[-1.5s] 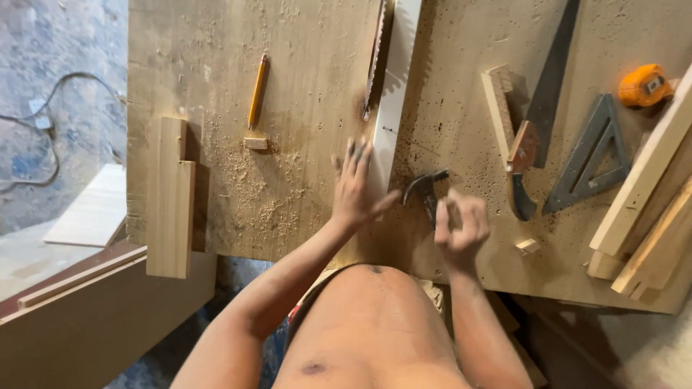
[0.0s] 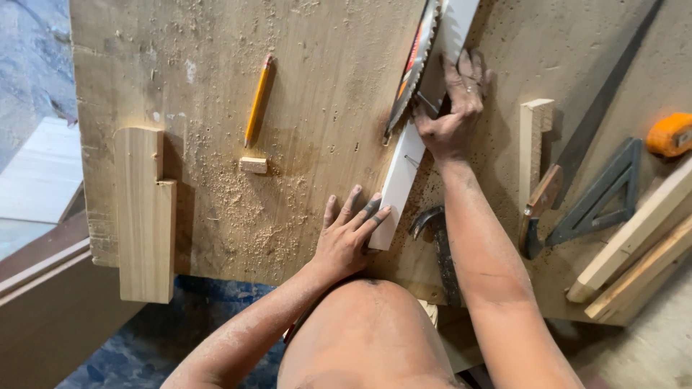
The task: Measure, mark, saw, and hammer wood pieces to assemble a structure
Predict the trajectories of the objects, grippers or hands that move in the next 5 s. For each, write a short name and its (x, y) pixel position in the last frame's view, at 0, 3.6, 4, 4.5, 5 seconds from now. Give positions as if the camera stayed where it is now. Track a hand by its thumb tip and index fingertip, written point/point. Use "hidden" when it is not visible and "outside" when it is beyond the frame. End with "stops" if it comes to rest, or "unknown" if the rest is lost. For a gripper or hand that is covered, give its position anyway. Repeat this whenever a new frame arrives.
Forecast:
long white wooden strip: (443, 59) (471, 43) (455, 74) (447, 95) (446, 107)
yellow pencil: (257, 102) hidden (449, 163) (422, 182) (416, 180)
left hand: (375, 249)/(387, 209) (401, 240)/(411, 189) (397, 250)/(413, 199) (397, 246)/(406, 203) (398, 245)/(404, 205)

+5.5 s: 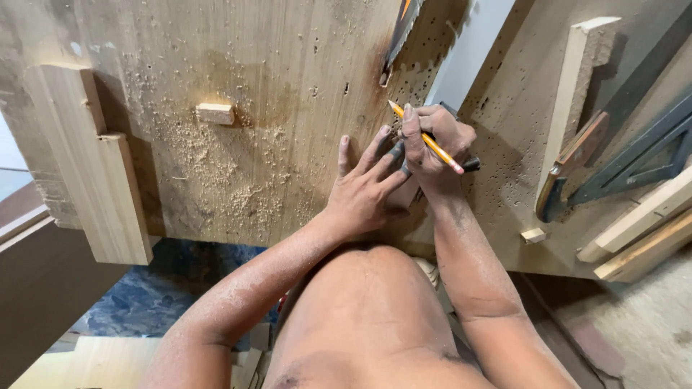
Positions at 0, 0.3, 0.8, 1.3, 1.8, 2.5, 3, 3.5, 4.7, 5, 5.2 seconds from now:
long white wooden strip: (476, 41) (476, 39) outside outside outside outside outside outside (438, 7) (439, 8) (443, 1)
yellow pencil: (426, 138) (426, 146) (541, 93) hidden hidden hidden hidden hidden hidden hidden hidden
left hand: (401, 213)/(411, 168) (403, 213)/(411, 168) (394, 205)/(408, 165) (384, 202)/(392, 165) (380, 204)/(386, 163) (374, 209)/(386, 163) (376, 206)/(386, 163) (378, 208)/(386, 164) (378, 211)/(390, 167) (385, 213)/(387, 168) (401, 131)/(407, 101)
right hand: (411, 105)/(414, 130) (411, 113)/(418, 139) (518, 83)/(539, 93) outside outside outside outside outside outside outside outside

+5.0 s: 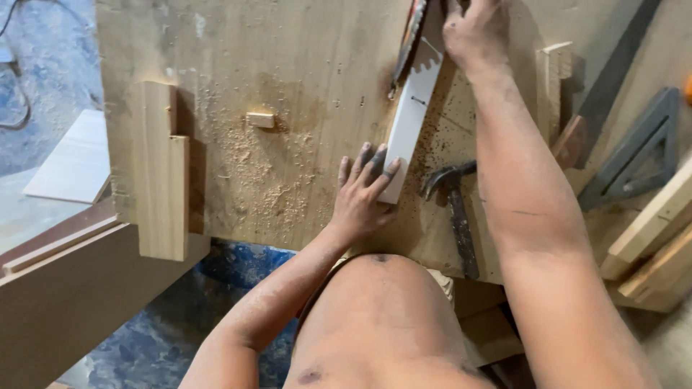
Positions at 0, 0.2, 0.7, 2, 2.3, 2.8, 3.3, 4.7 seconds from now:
long white wooden strip: (430, 32) (434, 32) (431, 71) (430, 28) (426, 33) (427, 31) (429, 32) (434, 24)
claw hammer: (461, 218) (461, 218) (461, 218) (464, 164) (508, 234) (432, 158) (473, 185) (465, 139)
left hand: (397, 207)/(397, 160) (405, 113)/(408, 82) (462, 7)/outside (446, 6)/outside (451, 8)/(454, 5) (443, 16)/(451, 7) (441, 8)/outside (453, 9)/outside
right hand: outside (457, 5)/outside outside (457, 185)/(460, 143) (492, 204)/(466, 227) (430, 185)/(440, 154) (446, 189)/(449, 183) (450, 161)/(459, 142)

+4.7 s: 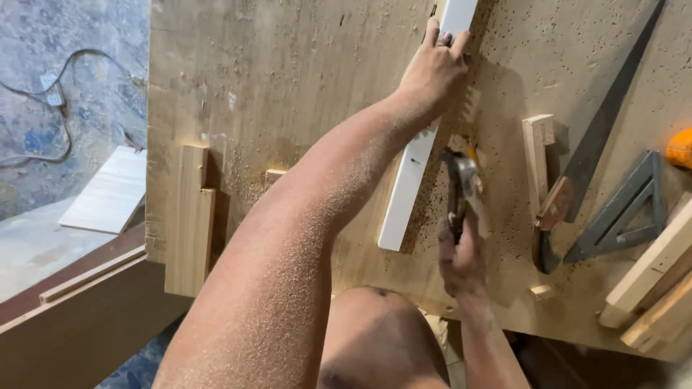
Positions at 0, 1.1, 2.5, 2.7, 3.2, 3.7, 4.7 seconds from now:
long white wooden strip: (432, 97) (443, 68) (440, 78) (439, 68) (446, 70) (426, 105) (426, 105)
claw hammer: (461, 200) outside outside outside outside (543, 90) (538, 107)
left hand: (449, 87)/(458, 69) (446, 101)/(479, 12) (450, 58)/(473, 37) (461, 42)/(465, 25) (461, 43)/(471, 14) (422, 83)/(413, 45) (274, 224)/(264, 211)
right hand: (446, 223)/(456, 202) outside outside outside outside (528, 121)/(564, 94) (375, 214)/(425, 172)

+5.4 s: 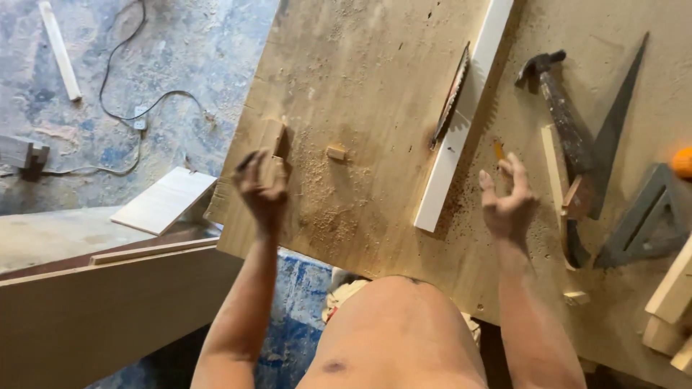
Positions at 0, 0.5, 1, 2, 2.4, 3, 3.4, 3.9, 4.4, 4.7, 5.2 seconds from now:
notched wooden board: (257, 182) (248, 210) (369, 365) (324, 283) (290, 286) (298, 298) (338, 276) (387, 218) (397, 205) (400, 200) (404, 180)
left hand: (282, 169)/(267, 153) (272, 225)/(234, 201) (356, 358)/(377, 350) (326, 309)/(319, 301) (285, 300)/(272, 284) (295, 312)/(275, 292) (337, 291)/(321, 263) (376, 224)/(374, 201) (379, 222)/(382, 198) (377, 219)/(383, 204) (387, 216)/(390, 168)
right hand: (479, 173)/(507, 156) (471, 260)/(481, 249) (415, 346)/(399, 319) (540, 375)/(550, 365) (529, 365)/(538, 362) (532, 372)/(558, 367) (539, 375)/(559, 372) (393, 322)/(409, 289) (382, 276)/(386, 264) (384, 271)/(385, 267) (394, 248)/(392, 248)

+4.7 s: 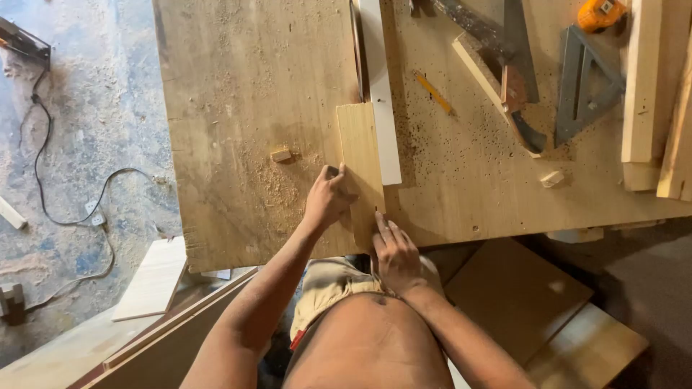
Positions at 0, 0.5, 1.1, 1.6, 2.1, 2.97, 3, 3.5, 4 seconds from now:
notched wooden board: (362, 173) (358, 153) (358, 154) (360, 183) (343, 221) (308, 230) (305, 232) (273, 243) (271, 249)
hand saw with reddish-brown handle: (518, 56) (518, 56) (518, 56) (518, 56) (518, 56) (518, 56) (518, 56) (622, 46) (393, 88)
narrow wooden stick with end block: (488, 86) (488, 86) (488, 86) (488, 86) (488, 86) (488, 86) (488, 86) (581, 126) (558, 140)
left hand: (352, 199)/(350, 184) (358, 193)/(340, 147) (358, 192)/(339, 147) (393, 226)/(346, 193) (364, 255)/(324, 230) (313, 210)/(307, 206) (317, 209)/(306, 206) (292, 213)/(282, 225) (283, 205)/(287, 213)
right hand: (377, 244)/(377, 239) (377, 219)/(376, 219) (379, 220)/(376, 219) (452, 258)/(471, 242) (528, 253)/(525, 254) (507, 129)/(536, 85) (507, 130)/(528, 86) (612, 135)/(629, 116) (486, 200)/(488, 189)

